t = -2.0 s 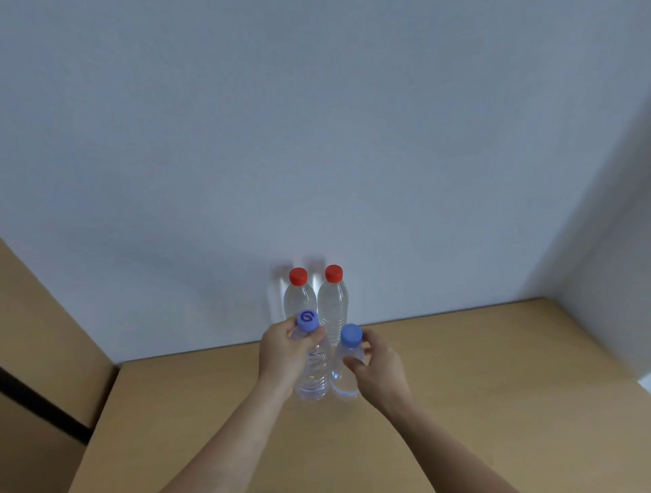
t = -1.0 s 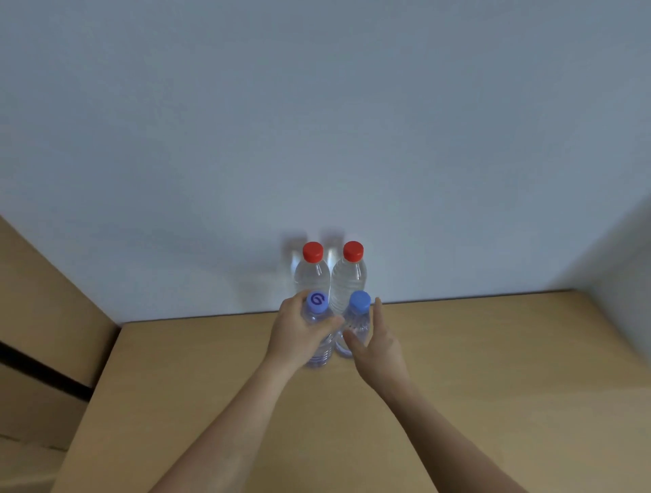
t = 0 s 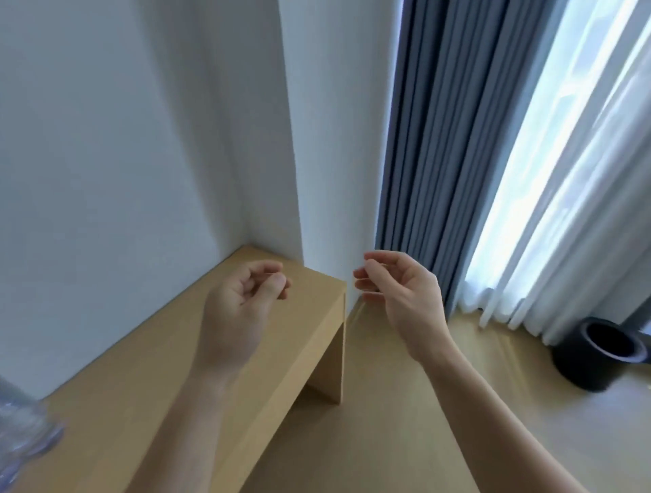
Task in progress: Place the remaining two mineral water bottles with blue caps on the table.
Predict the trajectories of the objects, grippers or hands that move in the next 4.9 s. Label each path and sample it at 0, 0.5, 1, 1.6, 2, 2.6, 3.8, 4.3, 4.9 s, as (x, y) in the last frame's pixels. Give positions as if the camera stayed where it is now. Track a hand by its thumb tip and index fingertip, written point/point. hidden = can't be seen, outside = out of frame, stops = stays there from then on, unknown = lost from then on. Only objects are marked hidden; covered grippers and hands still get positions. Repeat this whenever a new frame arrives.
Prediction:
left hand: (279, 275)/(286, 270) outside outside outside outside outside outside outside outside
right hand: (369, 264)/(362, 258) outside outside outside outside outside outside outside outside

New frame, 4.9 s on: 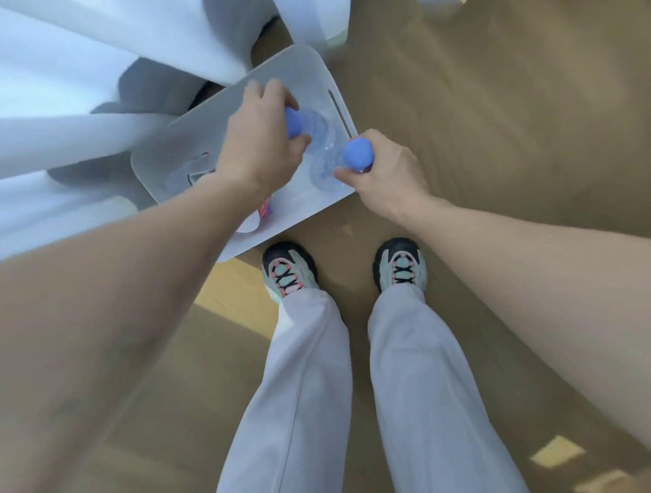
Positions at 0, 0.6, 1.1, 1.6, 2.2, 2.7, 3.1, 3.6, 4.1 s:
smooth water bottle with blue cap: (308, 128) hidden hidden hidden hidden hidden hidden outside outside
smooth water bottle with blue cap: (338, 166) hidden hidden hidden hidden hidden hidden hidden outside

